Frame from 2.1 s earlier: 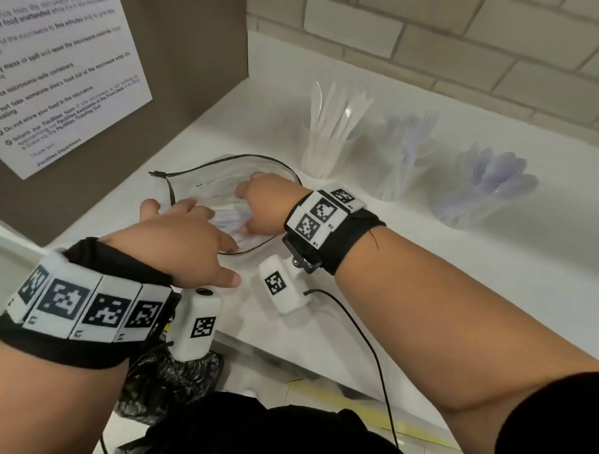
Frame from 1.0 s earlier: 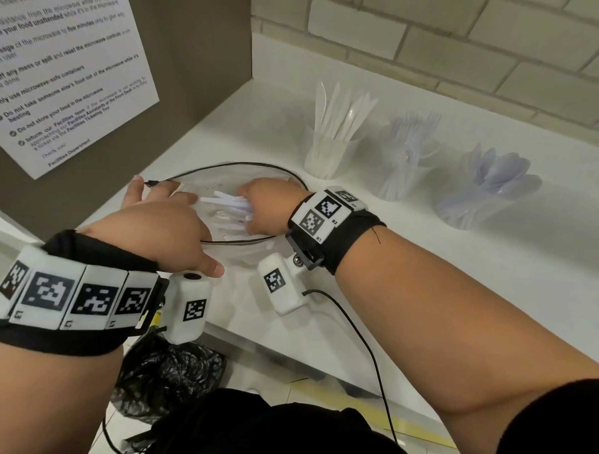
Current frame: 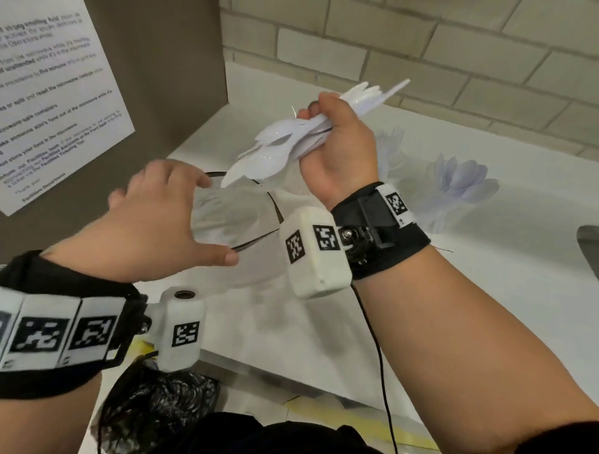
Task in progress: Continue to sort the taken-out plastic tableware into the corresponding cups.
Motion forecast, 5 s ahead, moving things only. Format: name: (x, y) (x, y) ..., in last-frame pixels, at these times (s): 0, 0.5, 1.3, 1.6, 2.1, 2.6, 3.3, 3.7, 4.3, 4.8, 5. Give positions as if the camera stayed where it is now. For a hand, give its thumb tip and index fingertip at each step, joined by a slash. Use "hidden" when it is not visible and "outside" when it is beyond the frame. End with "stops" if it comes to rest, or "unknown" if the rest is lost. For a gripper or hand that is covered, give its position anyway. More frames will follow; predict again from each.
large bunch of mixed plastic cutlery: (309, 134) (340, 160) (360, 201) (354, 185) (324, 151) (322, 141) (320, 172) (331, 199) (331, 208) (330, 215) (323, 213)
bunch of white plastic knives: hidden hidden hidden hidden hidden hidden hidden hidden (362, 165) (497, 92) (392, 160)
left hand: (244, 250)/(213, 177) (370, 199)/(301, 84) (366, 188)/(385, 184) (393, 237)/(347, 149) (357, 142)/(371, 150) (352, 149)/(351, 143) (343, 181)/(340, 188) (349, 220)/(343, 218) (352, 218)/(348, 218) (353, 230)/(342, 234) (352, 229)/(351, 226)
right hand: (313, 101)/(322, 102) (356, 150)/(326, 142) (351, 177)/(345, 175) (356, 179)/(334, 175) (361, 158)/(324, 187) (349, 185)/(317, 191) (371, 168)/(361, 165) (356, 166)/(355, 154) (356, 158)/(359, 165) (485, 81)/(468, 90) (359, 164)/(367, 173)

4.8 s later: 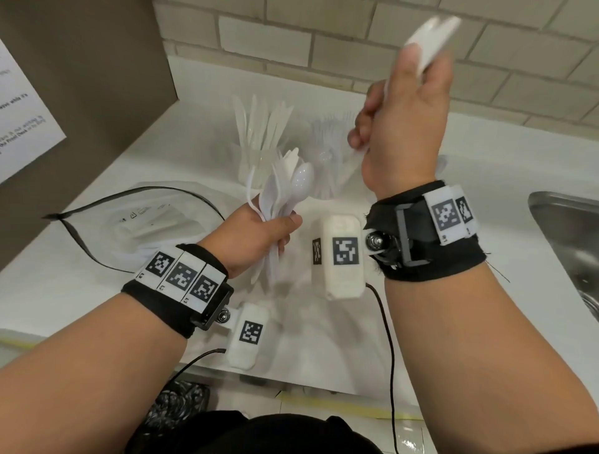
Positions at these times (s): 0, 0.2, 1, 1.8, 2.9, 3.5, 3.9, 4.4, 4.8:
large bunch of mixed plastic cutlery: (278, 206) (269, 205) (279, 206) (268, 203) (268, 208) (255, 204) (236, 209) (202, 196) (200, 192)
bunch of white plastic knives: (416, 66) (329, 144) (339, 137) (319, 156) (317, 149) (290, 138) (313, 74) (284, 23) (271, 94)
left hand: (302, 219)/(293, 224) (300, 218)/(301, 215) (304, 213)/(298, 225) (291, 199)/(297, 200) (293, 211)/(298, 224) (275, 214)/(279, 228) (257, 217)/(257, 235) (220, 200)/(230, 201) (220, 195)/(228, 194)
right hand: (404, 55)/(390, 66) (297, 151)/(306, 160) (322, 125)/(319, 133) (284, 170)/(290, 175) (280, 150)/(290, 145) (278, 152)/(272, 154) (295, 68)/(291, 74) (272, 4)/outside (243, 82)/(259, 77)

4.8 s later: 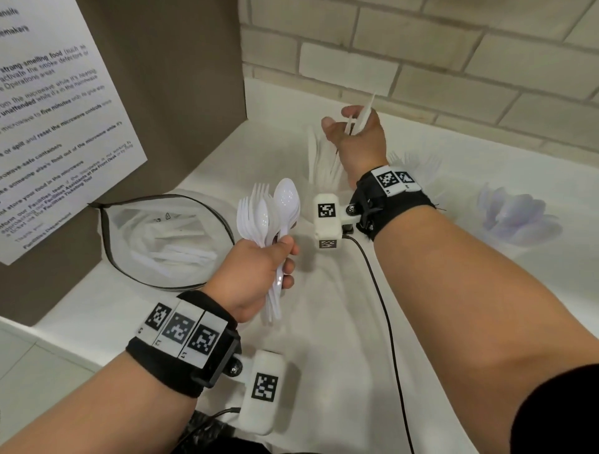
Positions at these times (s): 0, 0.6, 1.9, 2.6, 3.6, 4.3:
large bunch of mixed plastic cutlery: (270, 234) (293, 237) (313, 253) (298, 239) (299, 242) (306, 242)
bunch of white plastic forks: hidden hidden hidden (337, 206) (480, 124) (469, 132)
left hand: (289, 240)/(298, 238) (314, 241)/(328, 237) (332, 253)/(340, 258) (322, 238)/(326, 245) (341, 250)/(321, 240) (346, 252)/(326, 244)
right hand: (326, 118)/(343, 113) (341, 144)/(341, 139) (319, 218)/(318, 224) (306, 212)/(321, 198) (491, 97)/(505, 86) (469, 123)/(489, 104)

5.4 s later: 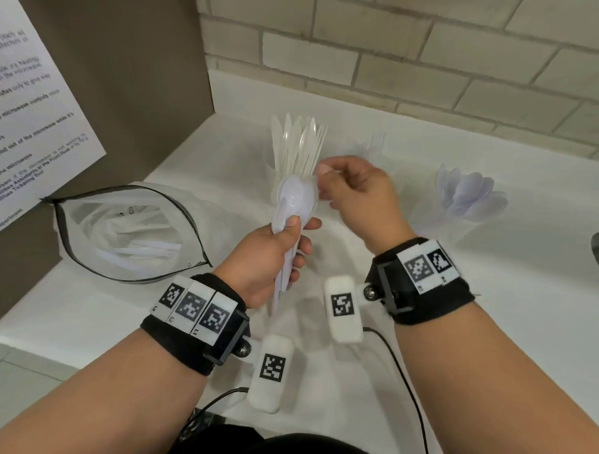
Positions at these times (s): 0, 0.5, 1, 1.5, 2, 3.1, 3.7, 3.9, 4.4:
translucent zip bag with black edge: (131, 232) (131, 232) (131, 232) (131, 232) (137, 230) (172, 249) (170, 235) (142, 230) (142, 230)
large bunch of mixed plastic cutlery: (290, 223) (317, 243) (341, 233) (488, 165) hidden hidden hidden hidden hidden
small bunch of plastic cutlery, mostly spoons: hidden hidden hidden hidden (145, 234) (179, 257) (199, 163) (252, 137) (231, 264)
left hand: (298, 215)/(320, 227) (342, 241)/(346, 263) (341, 245)/(344, 262) (223, 290)/(209, 237) (168, 276)/(171, 264) (177, 315)/(187, 273) (133, 285)/(162, 266) (152, 228)/(172, 218) (253, 251)/(261, 263)
right hand: (322, 165)/(320, 161) (308, 216)/(305, 203) (350, 207)/(343, 189) (527, 147)/(507, 123) (442, 172)/(451, 151) (213, 263)/(205, 259) (172, 180)/(161, 174) (220, 151)/(211, 141) (236, 244)/(200, 199)

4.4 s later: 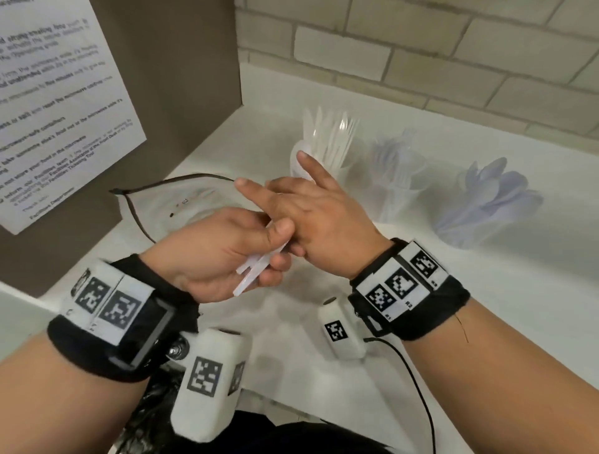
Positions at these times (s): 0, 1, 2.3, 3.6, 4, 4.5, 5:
small bunch of plastic cutlery, mostly spoons: (273, 245) (276, 230) (274, 238) (257, 236) (262, 235) (272, 215) (291, 228)
few white plastic knives: hidden hidden (341, 120) (365, 68) (326, 146) hidden hidden
left hand: (302, 230)/(304, 245) (301, 224)/(301, 237) (294, 230)/(296, 252) (277, 226)/(293, 244) (281, 231)/(297, 247) (278, 206)/(303, 223) (303, 223)/(325, 246)
right hand: (273, 228)/(243, 183) (296, 177)/(290, 176) (325, 100)/(320, 113) (359, 54)/(356, 33) (336, 112)/(343, 76) (296, 196)/(291, 190) (309, 209)/(289, 190)

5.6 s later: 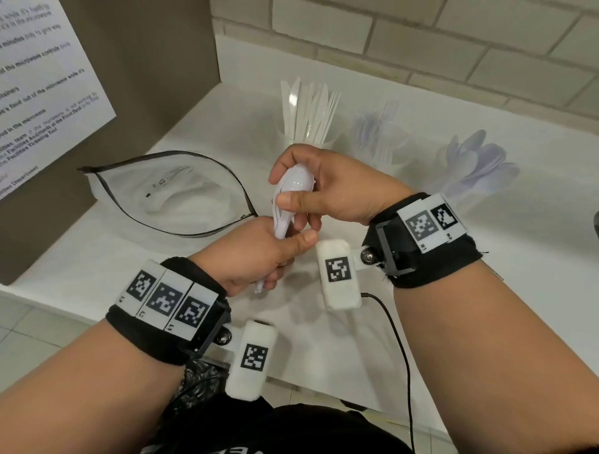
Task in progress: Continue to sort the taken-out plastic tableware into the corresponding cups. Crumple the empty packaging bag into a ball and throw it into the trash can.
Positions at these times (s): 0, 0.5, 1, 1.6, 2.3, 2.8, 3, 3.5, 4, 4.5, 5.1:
translucent zip bag with black edge: (170, 194) (170, 194) (170, 194) (184, 198) (263, 222) (295, 244) (304, 243) (308, 249) (315, 221) (287, 235) (287, 235)
small bunch of plastic cutlery, mostly spoons: (284, 213) (409, 159) (490, 146) hidden hidden hidden hidden hidden hidden hidden hidden
single white plastic fork: hidden hidden hidden hidden (294, 223) hidden hidden hidden (279, 203) (301, 170) (408, 133)
left hand: (315, 230)/(303, 246) (286, 219)/(281, 206) (234, 241)/(213, 205) (227, 239)/(227, 228) (188, 121)/(213, 149) (237, 156)/(286, 163) (269, 207)/(288, 198) (290, 222)/(288, 233) (251, 201)/(262, 215) (254, 189)/(271, 203) (301, 239)/(267, 170)
right hand: (275, 199)/(273, 181) (415, 122)/(417, 122) (500, 121)/(512, 113) (445, 148)/(460, 123) (328, 215)/(327, 192) (343, 202)/(342, 181) (353, 197)/(344, 186) (327, 200)/(331, 186) (371, 193)/(373, 186) (324, 161)/(332, 139) (436, 110)/(424, 95)

